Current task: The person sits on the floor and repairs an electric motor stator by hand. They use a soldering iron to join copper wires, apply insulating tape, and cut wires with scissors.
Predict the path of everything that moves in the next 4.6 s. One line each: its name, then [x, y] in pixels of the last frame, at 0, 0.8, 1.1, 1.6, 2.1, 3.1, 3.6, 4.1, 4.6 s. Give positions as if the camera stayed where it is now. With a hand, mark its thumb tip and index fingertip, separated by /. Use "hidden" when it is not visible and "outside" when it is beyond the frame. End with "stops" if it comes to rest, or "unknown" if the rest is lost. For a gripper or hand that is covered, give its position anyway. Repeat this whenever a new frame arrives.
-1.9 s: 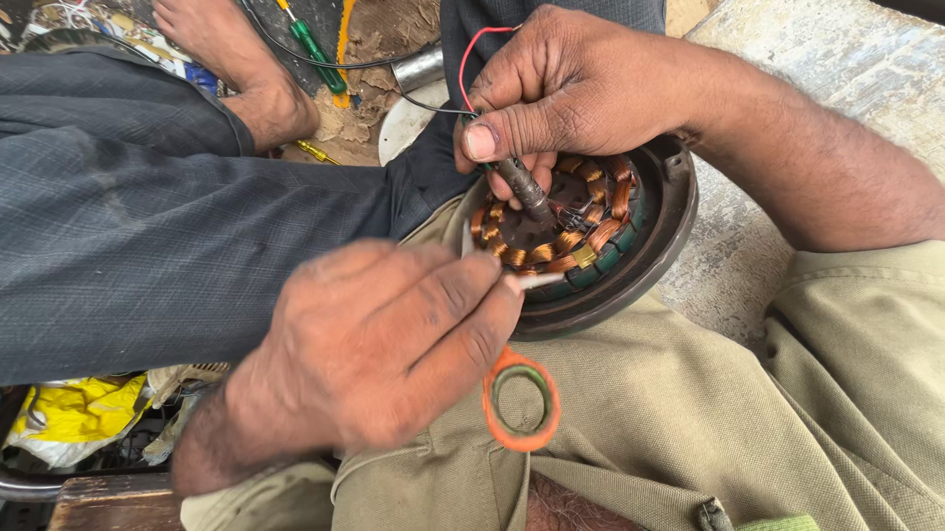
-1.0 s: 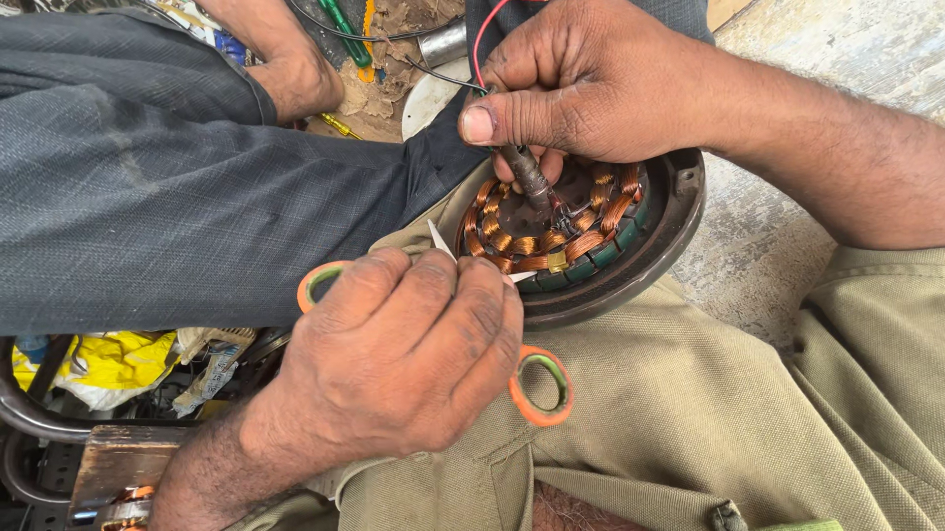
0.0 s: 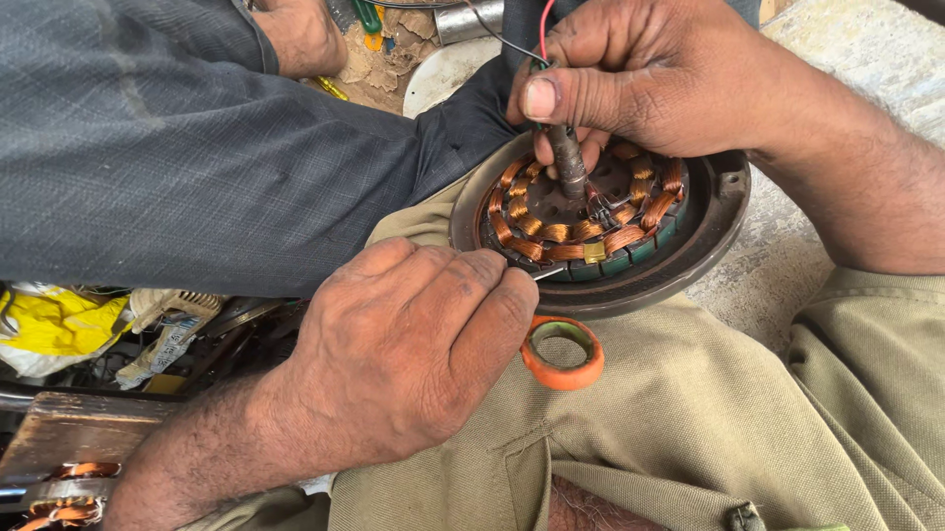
copper-wound motor stator in round housing: [594, 211] [593, 206] [590, 200] [595, 192] [595, 186] [621, 198] [626, 198] [627, 201] [591, 207]
orange-handled scissors: [543, 332] [555, 345] [529, 327] [568, 313] [587, 296] [527, 320] [523, 311] [523, 299] [357, 251]
left hand: [518, 312]/[516, 278] [515, 323]/[522, 273] [496, 319]/[500, 281] [516, 298]/[494, 289] [535, 284]/[515, 281] [527, 248]/[531, 253] [545, 246]/[549, 241] [547, 244]/[552, 233] [424, 254]/[415, 180]
right hand: [532, 97]/[533, 131] [532, 94]/[536, 129] [527, 88]/[519, 111] [525, 83]/[519, 104] [530, 76]/[521, 99] [534, 84]/[525, 109] [532, 85]/[525, 113] [530, 89]/[523, 117] [529, 101]/[524, 126]

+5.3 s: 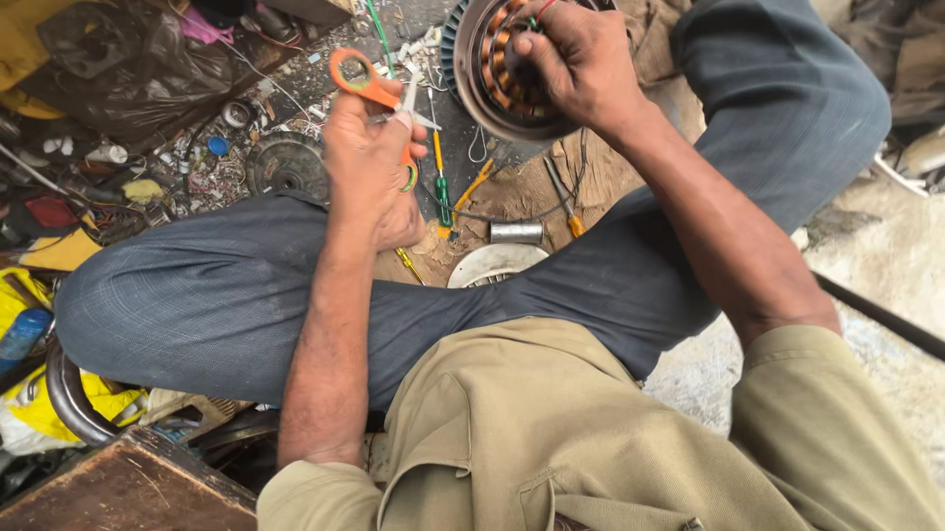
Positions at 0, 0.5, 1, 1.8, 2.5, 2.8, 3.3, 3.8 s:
copper-wound motor stator in round housing: [517, 66] [491, 51] [503, 64] stops
orange-handled scissors: [393, 106] [393, 90] [383, 110] [521, 160] [481, 189] [489, 214] [471, 207] [472, 202]
left hand: [407, 109]/[397, 81] [410, 94]/[395, 69] [385, 119]/[377, 85] [521, 189]/[482, 126] [448, 149]/[466, 151] [445, 163]/[458, 159] [393, 206]/[388, 181] [329, 228]/[313, 211]
right hand: [530, 36]/[522, 25] [506, 34]/[504, 14] [541, 137]/[545, 107] [509, 181]/[500, 170] [509, 222]/[485, 181] [500, 249]/[474, 208] [485, 222]/[486, 208] [475, 222]/[479, 204]

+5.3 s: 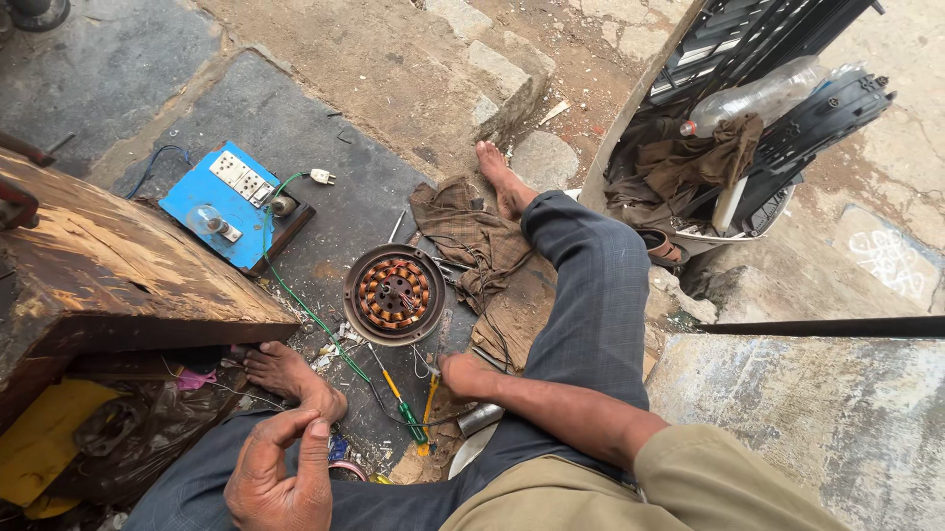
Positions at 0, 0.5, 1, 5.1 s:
right hand: [446, 386]/[443, 371] [468, 390]/[460, 380] [466, 387]/[461, 380] [436, 302]/[437, 306]

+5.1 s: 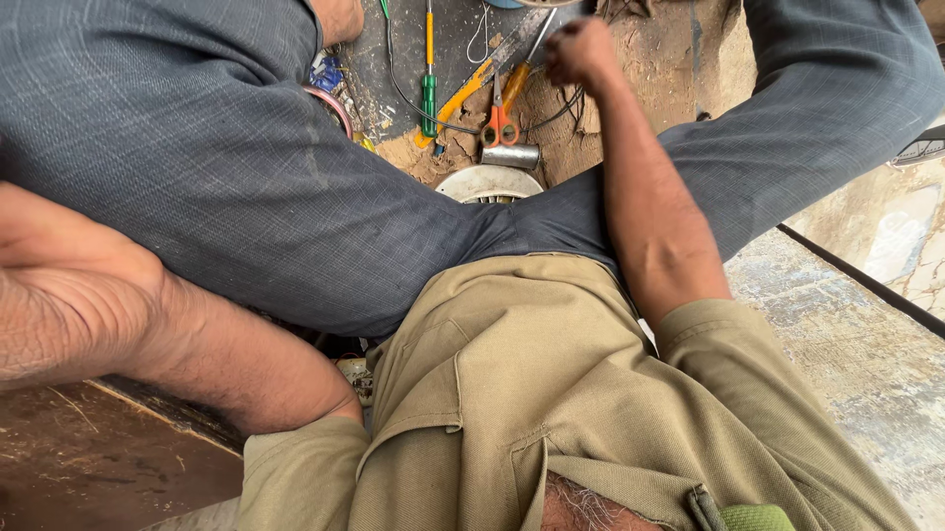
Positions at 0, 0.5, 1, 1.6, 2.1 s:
right hand: [551, 37]/[545, 42] [503, 150]/[500, 140] [719, 496]/[603, 484] [707, 492]/[597, 459] [515, 192]/[502, 132]

